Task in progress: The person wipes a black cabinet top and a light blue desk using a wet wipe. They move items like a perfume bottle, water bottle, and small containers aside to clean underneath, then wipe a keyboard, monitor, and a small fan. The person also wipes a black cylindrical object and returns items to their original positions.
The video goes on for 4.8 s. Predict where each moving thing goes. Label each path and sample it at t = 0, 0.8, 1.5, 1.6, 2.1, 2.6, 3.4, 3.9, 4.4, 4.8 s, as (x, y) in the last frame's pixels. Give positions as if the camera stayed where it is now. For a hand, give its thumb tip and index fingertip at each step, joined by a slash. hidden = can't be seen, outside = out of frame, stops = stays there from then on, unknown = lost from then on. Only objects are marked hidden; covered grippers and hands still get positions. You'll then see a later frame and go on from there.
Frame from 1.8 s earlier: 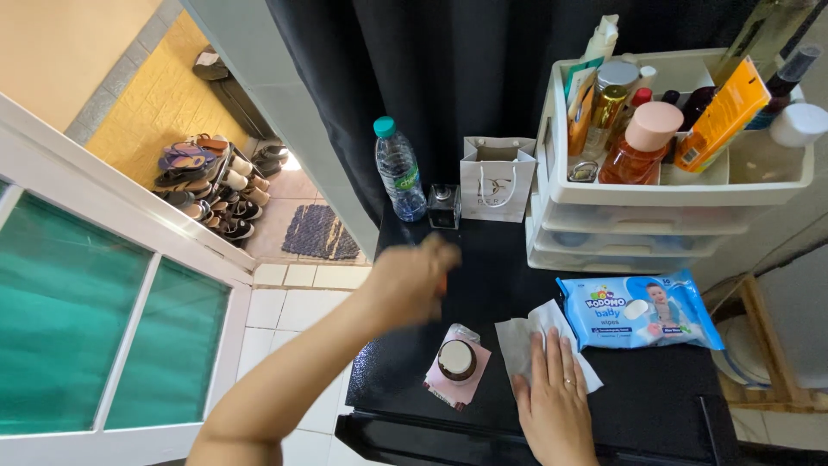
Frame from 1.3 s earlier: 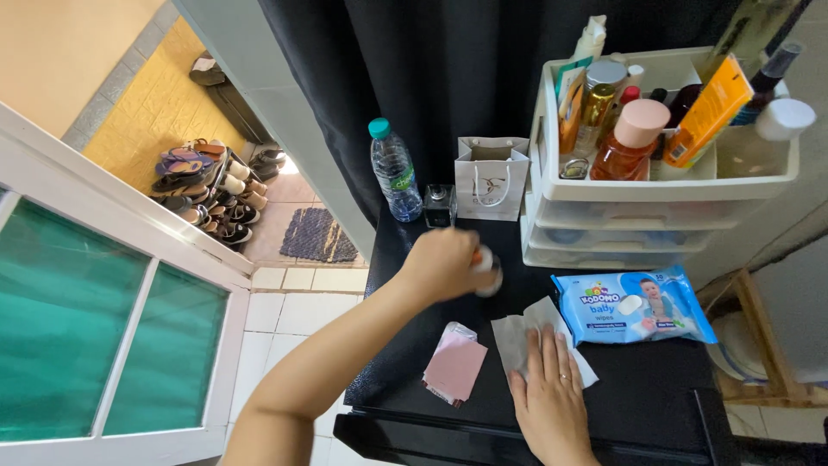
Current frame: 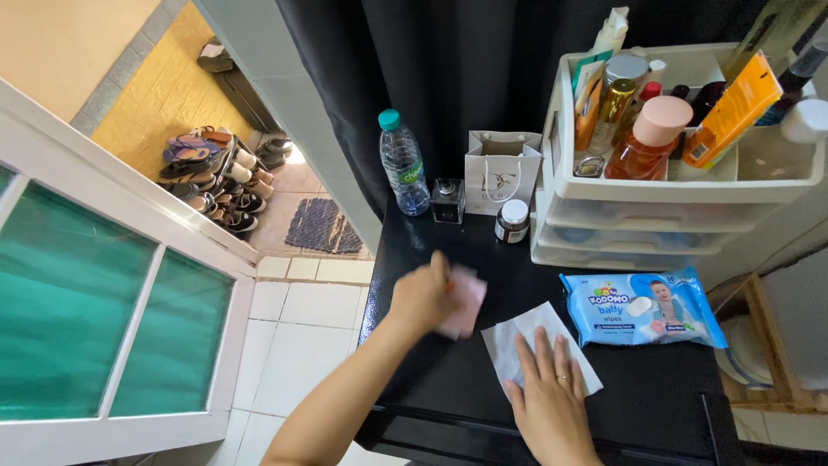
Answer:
white wet wipe: (538, 349) (536, 346) (442, 323) (426, 295) (383, 297) (535, 383) (536, 378) (461, 352) (516, 300) (541, 392)
stack of pink paper packets: (462, 303) (477, 242) stops
small dark bottle with orange cap: hidden hidden (345, 316) (334, 334) (295, 354) (397, 214) (419, 206) stops
left hand: (449, 292)/(439, 275) (477, 280)/(465, 256) (367, 295)/(365, 284) (352, 312)/(352, 301) (308, 335)/(317, 331) (405, 217)/(405, 210) (409, 224)/(408, 209) (444, 295)/(451, 286) (402, 345)/(411, 338) (420, 361)/(431, 357)
right hand: (506, 383)/(517, 336) (503, 381)/(516, 334) (415, 358)/(408, 311) (395, 322)/(400, 281) (360, 319)/(360, 280) (503, 401)/(505, 351) (504, 396)/(510, 348) (432, 369)/(440, 327) (476, 306)/(506, 272) (516, 403)/(527, 354)

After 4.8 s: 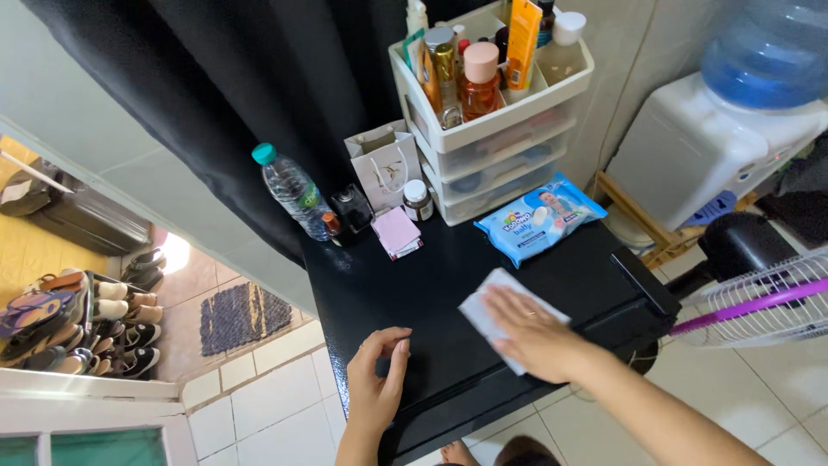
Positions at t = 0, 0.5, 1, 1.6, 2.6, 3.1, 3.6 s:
white wet wipe: (510, 317) (527, 305) (601, 363) (424, 415) (388, 351) (428, 290) (383, 302)
left hand: (402, 343)/(409, 334) (428, 365)/(434, 353) outside/(445, 448) outside unknown
right hand: (496, 338)/(484, 295) (541, 310)/(521, 301) (592, 391)/(567, 360) (449, 431)/(417, 423) (382, 358)/(365, 339) (413, 302)/(408, 272) (365, 316)/(357, 285)

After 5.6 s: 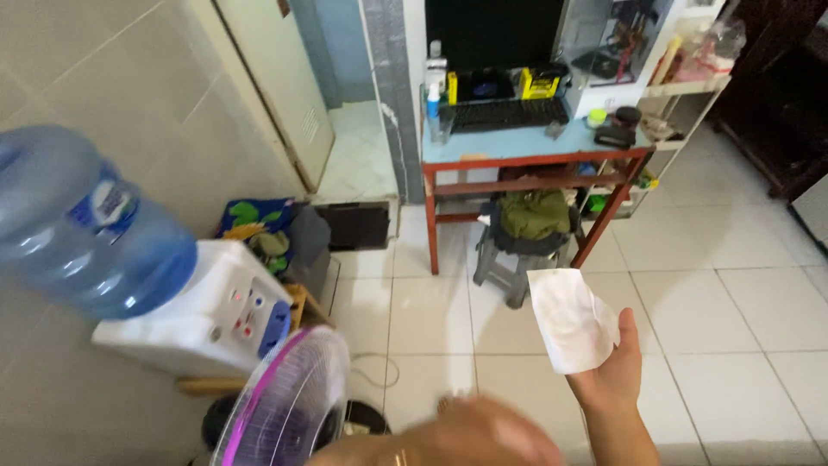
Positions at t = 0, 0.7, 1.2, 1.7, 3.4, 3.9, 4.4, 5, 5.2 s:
white wet wipe: (572, 318) (558, 178) (545, 135) (478, 131) hidden (402, 191) (464, 156) (452, 130) (451, 135)
clear drinking glass: (440, 127) (440, 127) (443, 120) (415, 128) outside hidden hidden hidden hidden
left hand: (538, 422)/(536, 418) (445, 141)/(425, 131) (457, 123)/(425, 100) (435, 123)/(389, 115) outside (395, 188)/(386, 191) (448, 148)/(451, 151) (479, 136)/(469, 130) (473, 143)/(462, 131)
right hand: (624, 310)/(585, 295) (580, 166)/(570, 166) (560, 119)/(547, 131) (487, 116)/(473, 131) unknown

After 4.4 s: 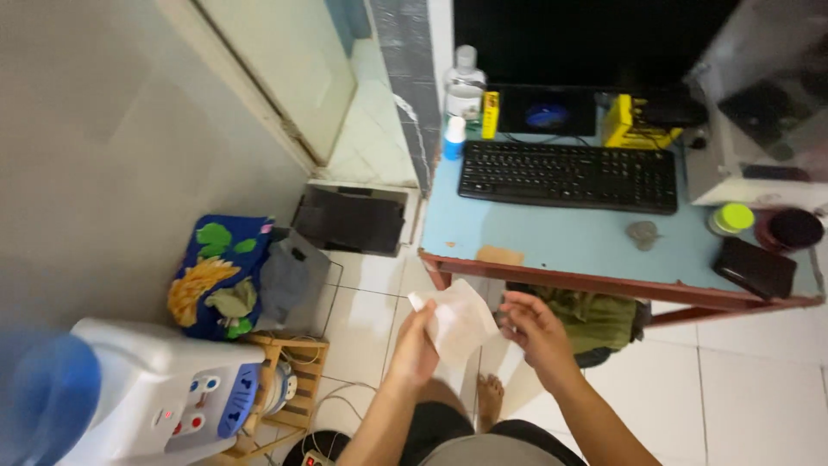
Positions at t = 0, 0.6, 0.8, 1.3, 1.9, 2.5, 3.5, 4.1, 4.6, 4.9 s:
white wet wipe: (457, 318) (460, 223) (460, 225) (457, 229) (526, 245) (543, 242) (438, 174) (468, 226) (618, 245) (585, 246)
small gray translucent object: (642, 234) (642, 234) (642, 234) (642, 234) (639, 236) (640, 239) (638, 251) (638, 255) (694, 260) (736, 260)
left hand: (431, 304)/(440, 295) (501, 248)/(489, 220) (491, 249)/(480, 216) (488, 246)/(468, 212) (552, 272)/(539, 231) (574, 261)/(549, 226) (469, 195)/(457, 166) (487, 264)/(481, 220) (649, 278)/(632, 237) (622, 279)/(603, 238)
right hand: (512, 311)/(507, 297) (598, 249)/(592, 242) (608, 233)/(604, 230) (635, 231)/(645, 217) (644, 234)/(654, 208) (640, 237)/(652, 209) (637, 247)/(639, 222) (632, 244)/(649, 224) (695, 252)/(716, 228) (744, 253)/(767, 226)

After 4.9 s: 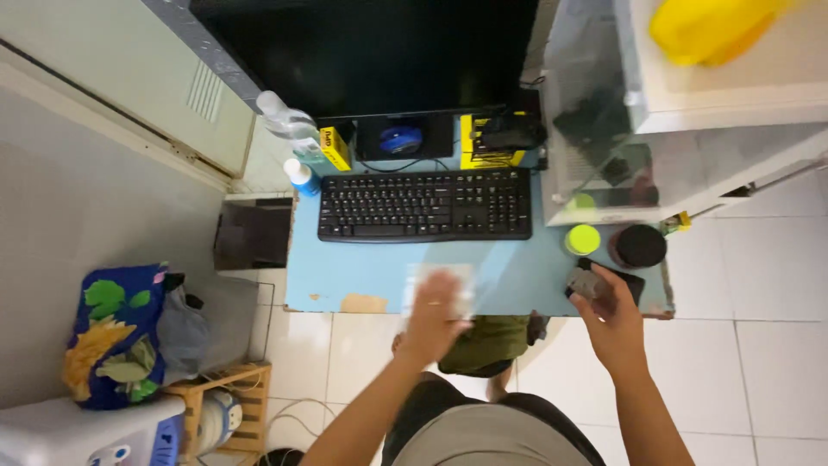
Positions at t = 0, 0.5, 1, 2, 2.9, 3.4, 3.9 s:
white wet wipe: (439, 293) (512, 275) (482, 281) (542, 288) (497, 283) stops
small gray translucent object: (589, 285) (628, 288) (659, 288) (719, 292) outside hidden hidden
left hand: (473, 326)/(457, 280) (555, 307)/(531, 261) (522, 309)/(499, 265) (573, 323)/(562, 276) (534, 301)/(511, 265) stops
right hand: (573, 298)/(595, 267) (616, 302)/(641, 285) (655, 301)/(681, 285) (721, 310)/(728, 297) (825, 156)/outside (805, 124)/(804, 120) (646, 327)/(643, 285)

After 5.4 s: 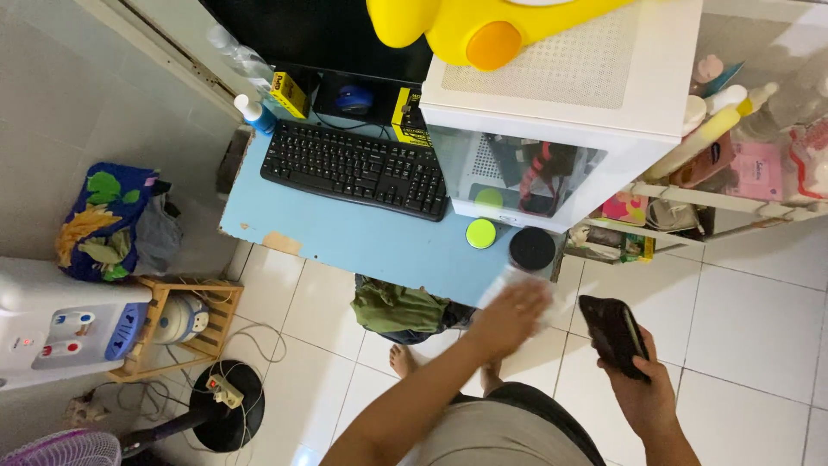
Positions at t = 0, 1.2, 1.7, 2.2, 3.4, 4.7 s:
white wet wipe: (520, 295) (407, 242) (494, 253) (586, 274) (517, 278) (566, 317)
black wallet: (615, 337) (488, 285) stops
round dark jar with black lid: (532, 249) (532, 249) (537, 269) (581, 307) (571, 298) (593, 300)
left hand: (535, 322)/(550, 297) (397, 257)/(401, 254) (481, 276)/(495, 264) (556, 308)/(578, 271) (491, 292)/(528, 272) (530, 349)/(562, 315)
right hand: (632, 359)/(619, 322) (507, 299)/(545, 270) (516, 285)/(558, 250) (546, 323)/(602, 283) (541, 328)/(600, 274) (554, 332)/(628, 284)

